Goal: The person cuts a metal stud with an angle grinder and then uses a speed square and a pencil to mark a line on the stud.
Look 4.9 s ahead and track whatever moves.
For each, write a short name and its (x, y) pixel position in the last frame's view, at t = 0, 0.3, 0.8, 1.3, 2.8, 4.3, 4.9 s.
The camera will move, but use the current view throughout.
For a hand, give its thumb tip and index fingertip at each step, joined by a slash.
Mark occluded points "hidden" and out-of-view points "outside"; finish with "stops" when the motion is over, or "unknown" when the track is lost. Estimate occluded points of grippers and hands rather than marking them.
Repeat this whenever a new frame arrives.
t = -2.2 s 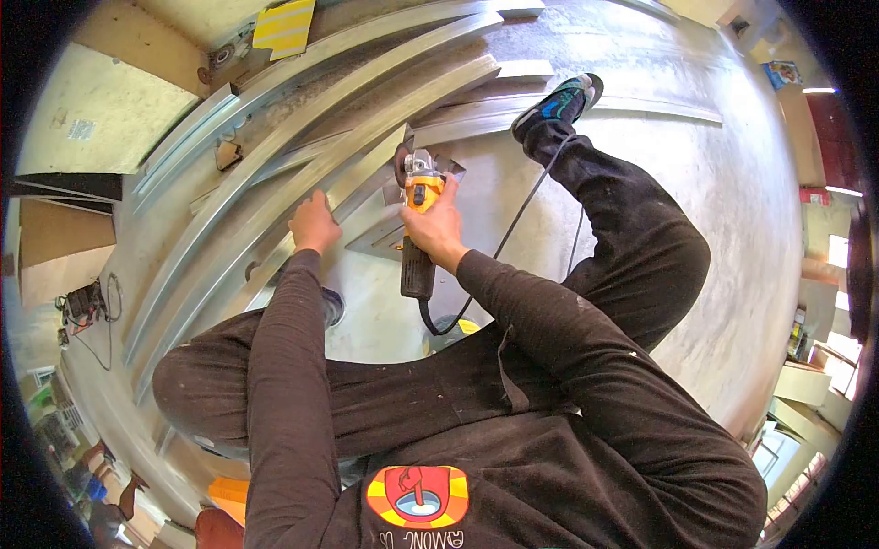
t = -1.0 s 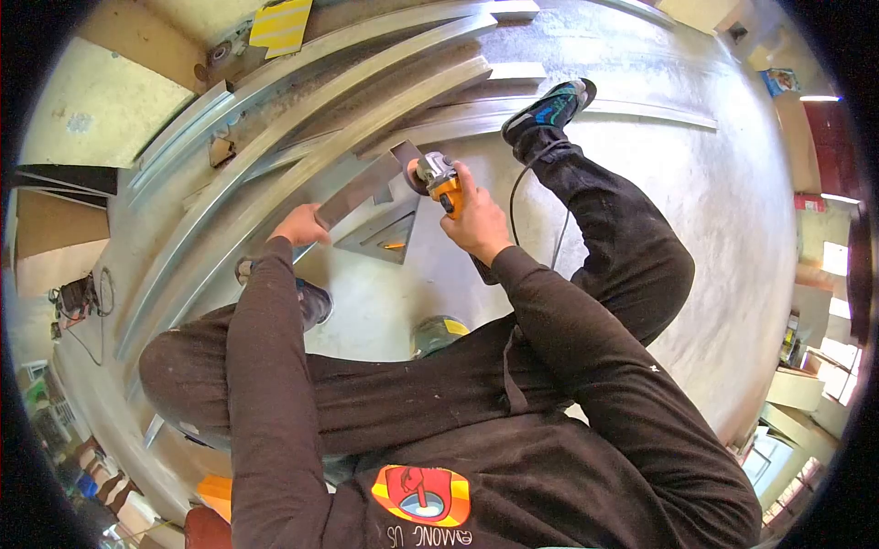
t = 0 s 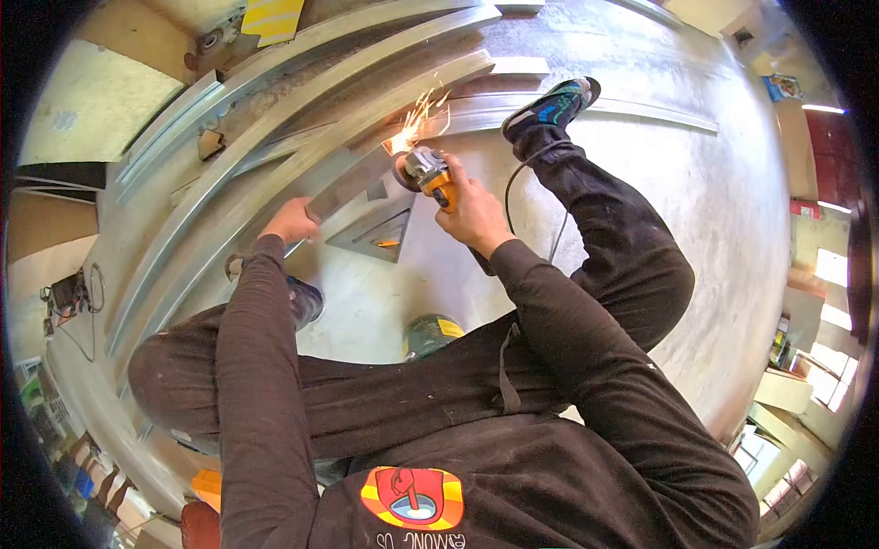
yellow and black angle grinder: (442, 195) (458, 178) (465, 184) (452, 164) (440, 218) (444, 219) (456, 191)
long silver metal stud: (299, 225) (300, 224) (280, 242) (276, 251) (270, 257) (265, 250) (294, 229)
left hand: (313, 232)/(315, 217) (315, 234)/(317, 217) (328, 223)/(320, 195) (324, 226)/(323, 202) (310, 211)/(310, 199) (314, 218)/(303, 196) (316, 232)/(312, 206)
right hand: (445, 214)/(451, 156) (456, 194)/(468, 141) (463, 201)/(473, 146) (451, 179)/(459, 128) (422, 199)/(426, 191) (427, 206)/(460, 172) (454, 209)/(470, 151)

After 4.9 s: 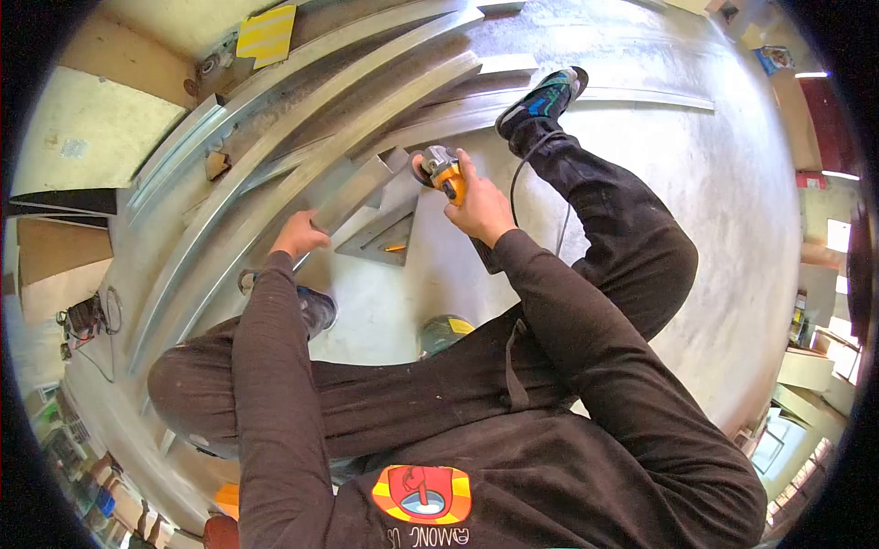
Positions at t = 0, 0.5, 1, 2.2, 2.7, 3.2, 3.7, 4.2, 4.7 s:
yellow and black angle grinder: (453, 189) (432, 200) (434, 200) (444, 169) (463, 193) (447, 211) (435, 221) (434, 233) (483, 196)
long silver metal stud: (302, 239) (303, 237) (303, 237) (281, 261) (278, 262) (273, 270) (281, 271) (279, 272) (271, 276)
right hand: (453, 207)/(463, 149) (440, 218)/(438, 159) (441, 215)/(439, 157) (444, 184)/(449, 132) (464, 210)/(468, 155) (426, 191)/(433, 175) (415, 198)/(421, 190) (413, 218)/(416, 204) (486, 157)/(477, 153)

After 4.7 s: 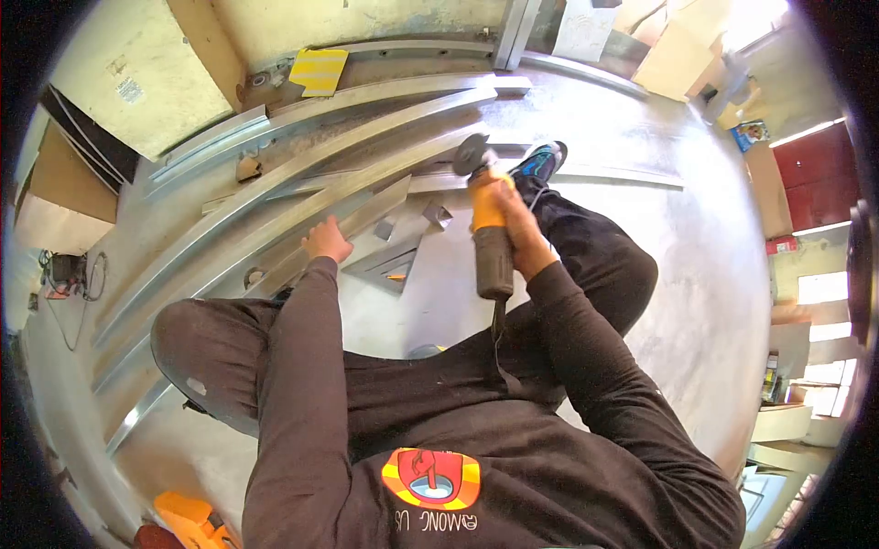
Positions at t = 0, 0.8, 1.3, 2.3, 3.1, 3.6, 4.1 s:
yellow and black angle grinder: (489, 217) (630, 138) (587, 205) hidden hidden hidden hidden
long silver metal stud: (294, 262) (309, 255) (306, 258) (271, 287) (238, 311) stops
left hand: (346, 244)/(335, 223) (316, 275)/(296, 245) (322, 276)/(299, 245) (310, 254)/(309, 255) (266, 296)/(259, 284) (312, 223)/(293, 199) (323, 207)/(318, 196)
right hand: (497, 185)/(487, 187) (637, 133)/(627, 128) (581, 227)/(572, 223) (430, 253)/(432, 250) (478, 260)/(486, 255) (479, 257)/(487, 249) (524, 191)/(519, 180)

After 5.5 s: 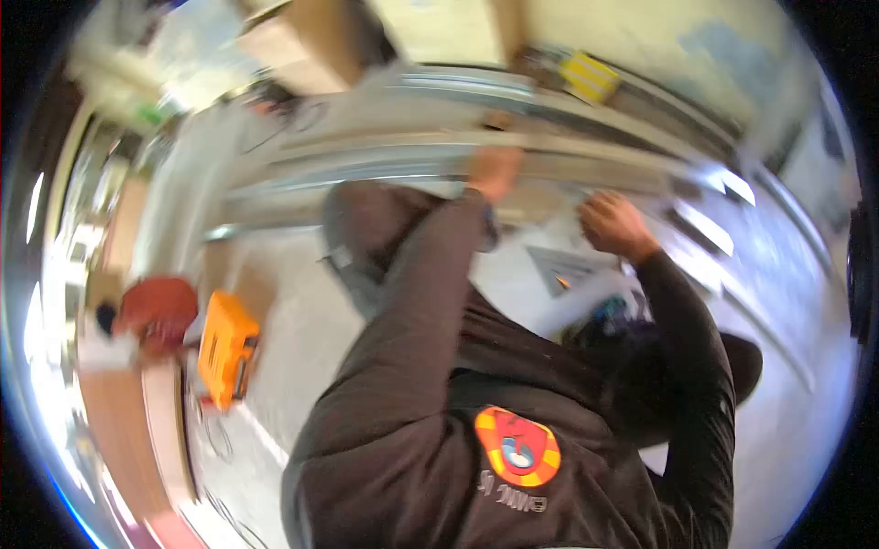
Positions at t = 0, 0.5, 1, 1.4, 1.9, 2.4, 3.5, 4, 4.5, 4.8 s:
long silver metal stud: (446, 167) (439, 189) (492, 192) (492, 192) (493, 193) (488, 193) stops
left hand: (511, 166)/(512, 160) (470, 199)/(481, 185) (538, 226)/(538, 196) (538, 225)/(537, 197) (540, 224)/(538, 195) (537, 225)/(534, 197) (539, 221)/(539, 193) (540, 221)/(539, 193) (541, 220)/(540, 193) (555, 201)/(543, 186)
right hand: (588, 220)/(586, 214) (594, 274)/(594, 272) (561, 275)/(563, 282) (563, 279)/(564, 285) (562, 281)/(563, 284) (568, 280)/(570, 283) (568, 278)/(567, 279) (567, 280)/(565, 278) (571, 281)/(571, 278) (568, 290)/(567, 285)

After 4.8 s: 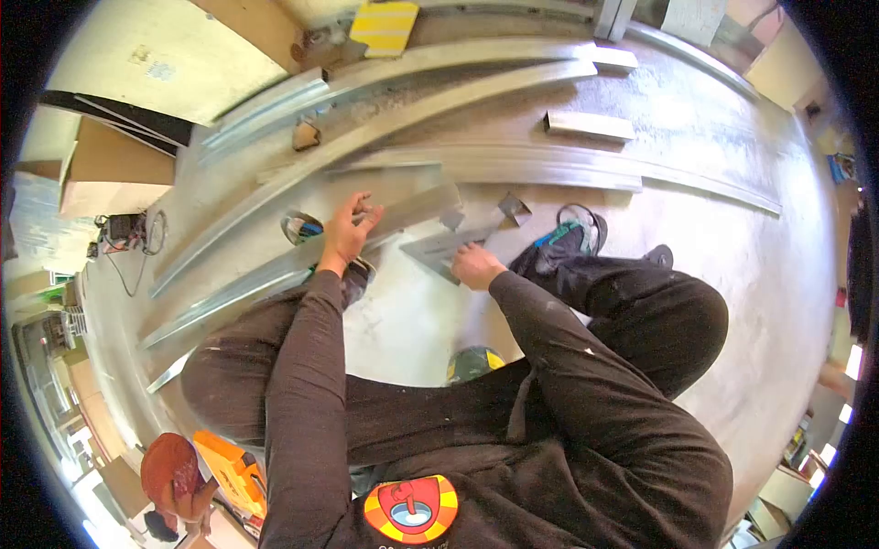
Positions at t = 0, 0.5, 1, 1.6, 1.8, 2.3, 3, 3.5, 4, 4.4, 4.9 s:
long silver metal stud: (305, 257) (353, 250) (353, 250) (353, 250) (296, 272) (372, 237) (368, 235) (371, 245) stops
dark triangular speed square: (441, 253) (427, 298) (451, 222) (420, 224) (415, 231) (414, 241) (418, 237) (426, 244) stops
short orange pencil: hidden hidden (540, 162) hidden hidden hidden (445, 246) (453, 237) (441, 240) (463, 220) (462, 211)
left hand: (387, 214)/(370, 198) (426, 262)/(412, 240) (420, 219)/(457, 197) (389, 200)/(392, 180) (397, 198)/(400, 186) (400, 216)/(405, 207) (404, 212)/(415, 199) (406, 228)/(420, 207) stops
right hand: (464, 273)/(460, 268) (413, 257)/(418, 262) (504, 218)/(533, 175) (438, 266)/(455, 232) (412, 278)/(438, 240) (437, 258)/(437, 252) (448, 245)/(448, 243) (457, 241)/(454, 239) (443, 244)/(440, 246) (463, 221)/(467, 218) (462, 215)/(464, 214)

